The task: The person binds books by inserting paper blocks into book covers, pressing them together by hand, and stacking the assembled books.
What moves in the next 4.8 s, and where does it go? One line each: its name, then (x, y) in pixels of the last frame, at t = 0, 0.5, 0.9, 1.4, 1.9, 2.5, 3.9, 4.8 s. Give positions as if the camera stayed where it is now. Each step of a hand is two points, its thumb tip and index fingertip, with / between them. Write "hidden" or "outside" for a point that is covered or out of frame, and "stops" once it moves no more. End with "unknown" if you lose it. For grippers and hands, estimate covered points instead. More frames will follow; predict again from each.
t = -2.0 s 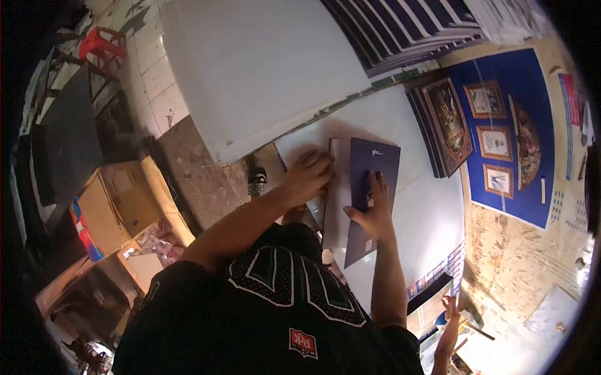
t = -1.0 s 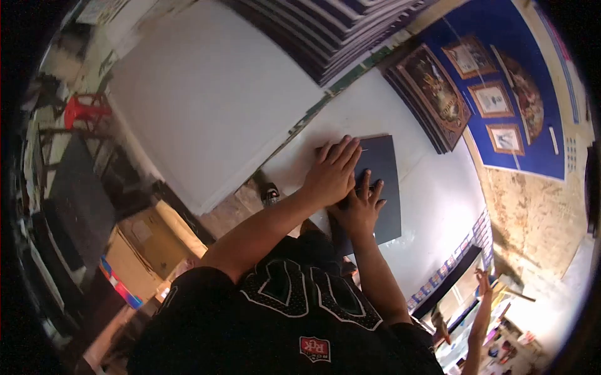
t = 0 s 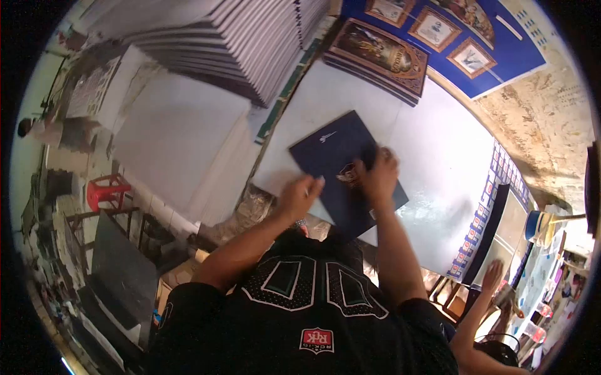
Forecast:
navy illustrated hardcover book: (347, 173) (338, 184) (360, 193) (370, 154) (403, 140) (375, 60) (385, 51) (385, 51)
left hand: (321, 182)/(312, 188) (333, 256)/(342, 231) (320, 184)/(322, 176) (319, 155)/(325, 153) (447, 79)/(436, 23) (326, 186)/(309, 165) (356, 14)/(343, 22) (329, 212)/(316, 181)
right hand: (358, 159)/(379, 143) (305, 223)/(320, 186) (397, 206)/(403, 168) (423, 157)/(424, 128) (431, 133)/(427, 110) (396, 37)/(397, 27) (441, 87)/(446, 92) (367, 164)/(369, 176)

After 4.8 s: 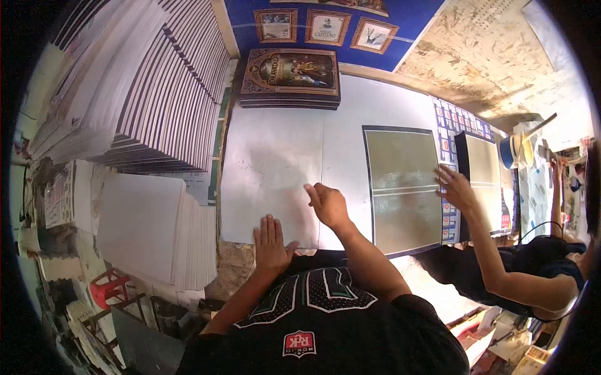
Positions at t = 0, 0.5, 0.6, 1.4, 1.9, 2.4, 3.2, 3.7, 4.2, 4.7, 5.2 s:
navy hardcover book cover: (404, 189) (401, 192) (400, 191) (319, 159) (310, 161) stops
white paper block: (139, 225) (139, 225) (139, 225) (139, 225) (139, 225) (139, 225) (252, 187) (331, 179) (314, 203) (312, 202) (311, 194)
left hand: (296, 239)/(273, 217) (354, 188)/(350, 187) (367, 175)/(366, 178) (260, 127)/(263, 132) (259, 216)/(242, 204) (252, 291)/(246, 277) (231, 268)/(212, 253) (264, 178)/(258, 164) (259, 198)/(252, 188) (260, 191)/(254, 189) (259, 188)/(254, 187)
right hand: (307, 185)/(314, 194) (438, 162)/(438, 164) (440, 162)/(441, 164) (367, 135)/(366, 126) (378, 180)/(380, 169) (188, 272)/(149, 253) (349, 210)/(345, 196) (395, 188)/(391, 177) (363, 190)/(368, 182) (360, 196)/(365, 187) (360, 191)/(362, 187)

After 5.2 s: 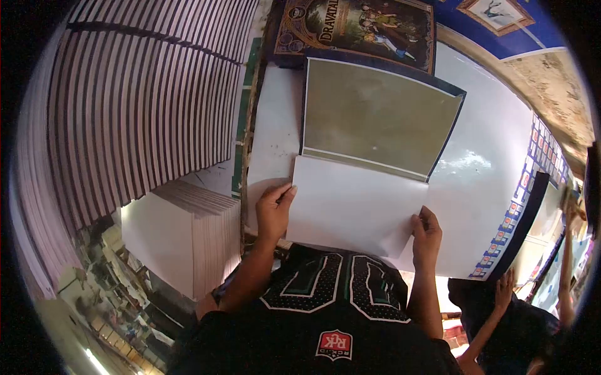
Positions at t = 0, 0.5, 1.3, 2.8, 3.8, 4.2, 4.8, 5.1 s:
white paper block: (357, 206) (358, 207) (356, 210) (356, 204) (350, 209) (349, 208) (342, 215) (342, 215)
left hand: (294, 188)/(289, 182) (296, 188)/(292, 181) (298, 189)/(293, 179) (298, 185)/(287, 170) (296, 193)/(286, 170) (292, 189)/(289, 172) (270, 207)/(263, 193) (265, 212)/(259, 201)
right hand: (415, 216)/(420, 207) (418, 214)/(419, 208) (419, 215)/(423, 208) (419, 217)/(426, 206) (418, 214)/(422, 209) (418, 211)/(421, 206) (341, 250)/(344, 236) (339, 250)/(338, 232)

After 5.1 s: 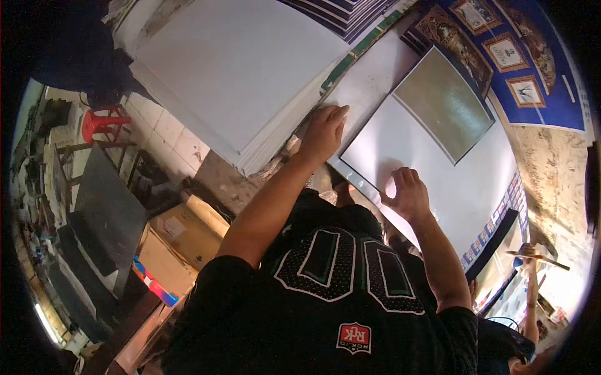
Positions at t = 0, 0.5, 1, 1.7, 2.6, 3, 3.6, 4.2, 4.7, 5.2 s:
navy hardcover book cover: (424, 127) (424, 127) (424, 127) (419, 133) (425, 156) (417, 157) (429, 156) (398, 163) (395, 160) (392, 158)
white paper block: (399, 159) (400, 160) (406, 161) (406, 160) (391, 159) (391, 157) (394, 157) (366, 164) hidden hidden
left hand: (344, 119)/(347, 106) (339, 119)/(341, 104) (371, 136)/(369, 117) (388, 198)/(398, 178) (360, 170)/(371, 164) (358, 173)/(368, 164) (359, 172)/(372, 163) (356, 168)/(352, 125) (356, 168)/(351, 127) (348, 167)/(348, 139)
right hand: (385, 191)/(395, 171) (400, 188)/(400, 173) (394, 191)/(400, 178) (487, 118)/(492, 112) (503, 168)/(469, 161) (487, 151)/(456, 151) (492, 158)/(462, 145) (371, 168)/(395, 128) (353, 162)/(381, 131) (362, 151)/(384, 133)

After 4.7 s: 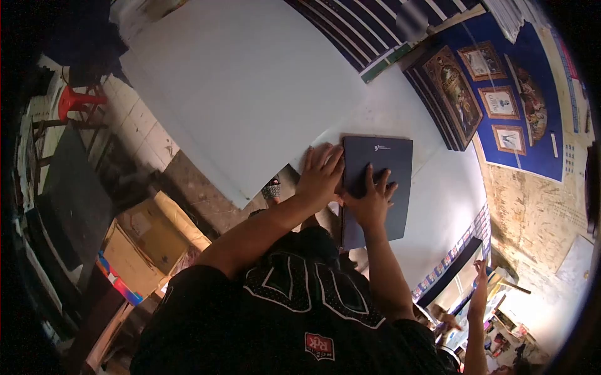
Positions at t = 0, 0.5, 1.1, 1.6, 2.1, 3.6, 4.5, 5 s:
navy hardcover book cover: (376, 190) (377, 186) (382, 190) (416, 219) (403, 202) (457, 90) stops
left hand: (340, 197)/(341, 157) (333, 196)/(336, 169) (348, 238)/(344, 232) (359, 238)/(362, 225) (360, 190)/(360, 188) (363, 179)/(351, 145) (334, 196)/(335, 198) (469, 138)/(472, 92)
right hand: (338, 191)/(369, 164) (348, 181)/(371, 166) (353, 187)/(379, 172) (428, 236)/(443, 213) (445, 239)/(454, 214) (459, 101)/(458, 97) (424, 185)/(425, 185) (425, 187)/(427, 185)

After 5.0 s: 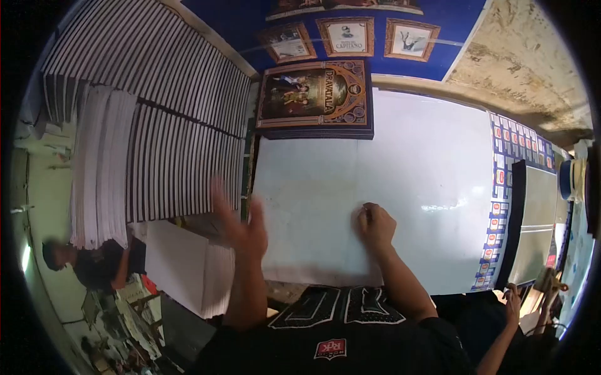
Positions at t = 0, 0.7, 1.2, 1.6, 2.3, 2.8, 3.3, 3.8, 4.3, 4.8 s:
navy hardcover book cover: (537, 228) (537, 228) (537, 228) (537, 228) (537, 228) (537, 228) (453, 226) (426, 232) (338, 202) (335, 202)
left hand: (259, 197)/(214, 177) (266, 105)/(247, 95) (299, 218)/(276, 201) (284, 276)/(266, 259) (282, 243)/(259, 225) (296, 270)/(274, 251) (380, 252)/(380, 248) (380, 202)/(378, 209) (274, 178)/(281, 178) (281, 277)/(269, 260)
right hand: (364, 209)/(367, 204) (362, 110)/(371, 98) (392, 237)/(412, 218) (392, 235)/(416, 220) (372, 281)/(377, 278) (348, 287)/(354, 287) (500, 201)/(499, 205) (472, 215)/(476, 209) (392, 177)/(402, 172) (410, 246)/(417, 232)

